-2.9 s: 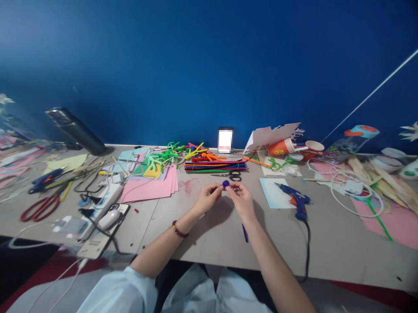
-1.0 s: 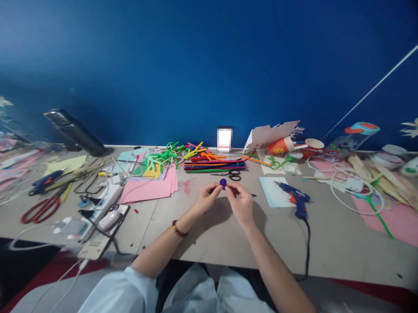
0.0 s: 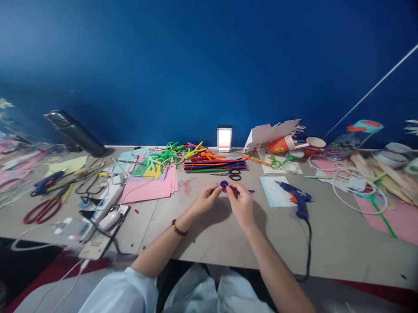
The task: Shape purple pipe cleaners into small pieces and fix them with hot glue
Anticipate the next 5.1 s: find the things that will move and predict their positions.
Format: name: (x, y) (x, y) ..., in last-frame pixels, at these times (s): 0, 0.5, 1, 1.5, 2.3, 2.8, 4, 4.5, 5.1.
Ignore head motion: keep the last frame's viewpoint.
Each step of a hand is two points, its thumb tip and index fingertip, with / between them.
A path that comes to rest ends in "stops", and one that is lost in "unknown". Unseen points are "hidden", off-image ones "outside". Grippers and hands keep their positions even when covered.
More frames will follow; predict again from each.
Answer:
left hand: (223, 187)/(226, 192) (221, 184)/(222, 193) (221, 186)/(220, 195) (223, 188)/(225, 193) (223, 187)/(224, 189) (221, 187)/(222, 184) (223, 187)/(225, 191) (224, 187)/(225, 192) (222, 184)/(224, 188)

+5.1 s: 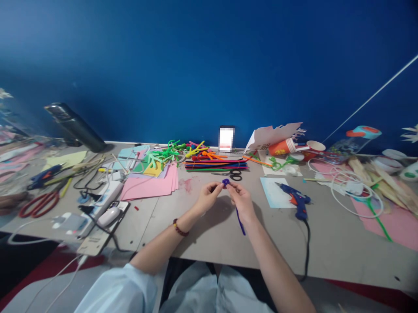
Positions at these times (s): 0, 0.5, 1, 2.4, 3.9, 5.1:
purple pipe cleaner bundle with coiled tip: (226, 183) (224, 182) (224, 182) (219, 192) (226, 187) (225, 184)
left hand: (224, 184)/(226, 187) (223, 183)/(225, 187) (223, 185)/(224, 187) (220, 195)/(221, 197) (226, 187)/(225, 190) (223, 184)/(223, 192)
right hand: (228, 185)/(227, 185) (226, 187)/(226, 188) (229, 186)/(227, 186) (225, 195)/(223, 194) (230, 186)/(228, 186) (228, 186)/(228, 184)

